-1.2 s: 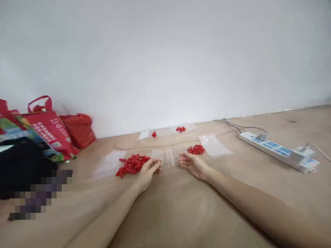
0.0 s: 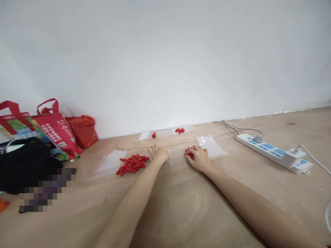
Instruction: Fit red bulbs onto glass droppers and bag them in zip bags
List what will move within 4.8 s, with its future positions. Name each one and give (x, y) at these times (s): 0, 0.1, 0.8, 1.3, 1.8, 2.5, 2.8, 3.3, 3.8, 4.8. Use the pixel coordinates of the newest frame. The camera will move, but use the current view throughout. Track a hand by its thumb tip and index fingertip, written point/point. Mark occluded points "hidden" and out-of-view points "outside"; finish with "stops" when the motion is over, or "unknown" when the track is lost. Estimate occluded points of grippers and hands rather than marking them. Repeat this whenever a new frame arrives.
red rubber bulb: hidden hidden (185, 151) (179, 156) (173, 159) (173, 161) (173, 161) (174, 164) (173, 165) (179, 161)
clear glass dropper tube: hidden hidden (165, 159) (160, 163) (164, 161) (166, 163) (167, 163) (167, 166) (167, 167) (169, 161)
left hand: (167, 151)/(162, 151) (167, 151)/(162, 151) (166, 159)/(165, 162) (160, 164)/(161, 165) (162, 162)/(164, 163) (164, 163)/(166, 163) (164, 164)/(168, 164) (165, 167)/(168, 167) (166, 168)/(169, 169) (163, 163)/(164, 163)
right hand: (187, 155)/(187, 155) (187, 155)/(187, 155) (187, 153)/(186, 153) (181, 159)/(177, 155) (175, 161)/(171, 160) (173, 163)/(170, 161) (173, 163)/(170, 161) (173, 167)/(170, 164) (172, 169)/(169, 168) (175, 163)/(177, 164)

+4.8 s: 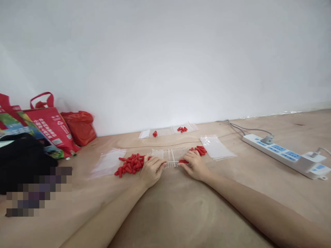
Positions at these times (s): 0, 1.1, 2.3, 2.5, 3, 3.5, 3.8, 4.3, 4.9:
red rubber bulb: (183, 162) (183, 159) (186, 146) stops
clear glass dropper tube: (172, 162) (171, 163) (188, 154) stops
red rubber bulb: hidden hidden hidden hidden hidden hidden (197, 147) (191, 141) (179, 167)
clear glass dropper tube: hidden hidden hidden hidden hidden hidden hidden (162, 158) (169, 169)
left hand: (166, 164)/(167, 164) (167, 164)/(168, 166) (165, 165)/(168, 164) (165, 165)/(166, 165) (171, 155)/(167, 155) (173, 151)/(169, 154) (174, 151)/(171, 153) (162, 159)/(163, 159) (166, 171)/(167, 171)
right hand: (179, 165)/(181, 165) (179, 161)/(178, 155) (186, 144)/(190, 141) (194, 140)/(197, 141) (195, 149)/(197, 148) (198, 148)/(197, 148) (199, 150)/(198, 151) (190, 140)/(187, 140) (177, 170)/(173, 169)

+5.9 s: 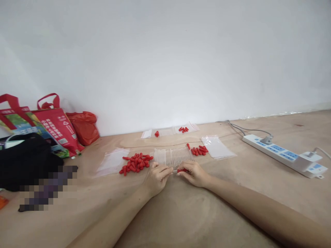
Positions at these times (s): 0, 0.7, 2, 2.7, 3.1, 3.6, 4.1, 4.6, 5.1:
red rubber bulb: (181, 171) (181, 174) (195, 136) (190, 144) stops
clear glass dropper tube: (173, 172) (173, 175) (193, 147) (192, 154) (192, 154) hidden hidden hidden hidden
red rubber bulb: hidden hidden hidden hidden (208, 147) (188, 153) (188, 155) (182, 160) (180, 165)
left hand: (170, 172)/(174, 172) (173, 174)/(176, 175) (170, 170)/(171, 167) (168, 169)/(170, 169) (166, 168)/(165, 170) (173, 151)/(168, 154) (171, 150)/(169, 150) (168, 166)/(168, 166) (170, 168)/(171, 168)
right hand: (179, 174)/(178, 174) (177, 176)/(176, 176) (190, 137)/(190, 135) (198, 139)/(199, 140) (204, 150)/(206, 151) (190, 154)/(192, 154) (190, 157)/(189, 154) (185, 162)/(180, 160) (181, 168)/(178, 167)

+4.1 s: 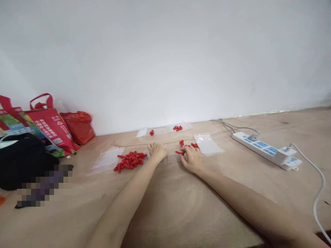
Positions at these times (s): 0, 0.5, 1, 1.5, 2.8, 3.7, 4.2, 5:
red rubber bulb: (179, 153) (173, 158) (172, 162) (172, 164) (172, 166) (184, 135) (181, 143) (168, 147)
clear glass dropper tube: hidden (161, 161) (163, 163) (165, 165) (164, 168) (182, 145) (178, 149) (172, 155)
left hand: (165, 148)/(163, 149) (160, 163)/(160, 163) (162, 165)/(163, 166) (163, 168)/(166, 166) (166, 168)/(169, 168) (164, 167)/(166, 163) (163, 167)/(165, 167) (160, 164)/(161, 165)
right hand: (181, 155)/(181, 152) (176, 160)/(171, 158) (173, 165)/(170, 164) (171, 166)/(167, 167) (169, 169)/(167, 170) (182, 137)/(182, 135) (179, 143)/(180, 139) (189, 146)/(192, 150)

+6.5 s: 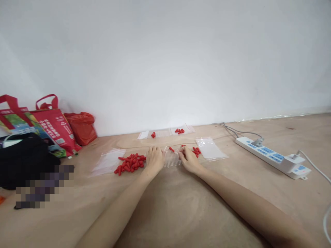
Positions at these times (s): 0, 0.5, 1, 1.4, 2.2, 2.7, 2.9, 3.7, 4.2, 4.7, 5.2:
red rubber bulb: (171, 149) (170, 149) (170, 149) (170, 149) (170, 149) (170, 149) (170, 149) (170, 149) (170, 149) (179, 148) (180, 147)
red rubber bulb: (183, 147) (173, 164) (172, 165) (172, 166) (172, 170) (171, 169) (173, 162) (187, 144) hidden hidden hidden
clear glass dropper tube: (165, 151) (165, 165) (165, 166) (166, 167) (166, 171) (165, 170) (164, 165) (187, 154) hidden hidden hidden
left hand: (163, 152)/(162, 154) (162, 168)/(164, 168) (162, 167)/(165, 168) (162, 169)/(167, 168) (163, 171)/(167, 172) (164, 170)/(167, 171) (163, 168)/(165, 164) (164, 170)/(166, 169) (164, 170)/(166, 170) (163, 169)/(165, 168) (169, 160)/(170, 158)
right hand: (180, 153)/(180, 154) (172, 166)/(168, 166) (171, 168)/(169, 167) (171, 168)/(168, 170) (171, 173)/(168, 173) (169, 172)/(166, 173) (169, 165)/(168, 164) (185, 146)/(188, 144) (175, 154)/(179, 156) (182, 152)/(185, 155) (193, 155)/(194, 154)

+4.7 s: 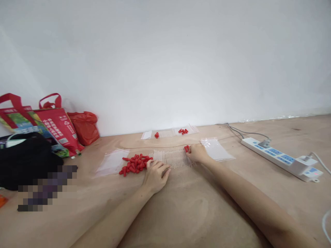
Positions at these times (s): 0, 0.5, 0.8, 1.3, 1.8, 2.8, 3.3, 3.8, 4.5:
red rubber bulb: hidden (196, 153) (195, 152) (196, 152) (195, 151) (196, 151) (196, 151) (192, 151) (186, 165)
clear glass dropper tube: hidden hidden hidden hidden hidden (192, 168) (192, 169) (177, 166) (176, 166)
left hand: (169, 169)/(171, 169) (175, 160)/(175, 158) (184, 152)/(183, 148) (187, 148)/(186, 146) (188, 149)/(188, 149) (190, 159)/(191, 158) (194, 170)/(190, 171) (170, 169)/(172, 172) (168, 170)/(174, 169)
right hand: (188, 152)/(191, 155) (199, 156)/(200, 154) (197, 159)/(198, 154) (197, 158)/(199, 157) (195, 158)/(199, 157) (198, 157)/(199, 156) (200, 156)/(199, 155) (191, 155)/(191, 156) (186, 168)/(182, 166)

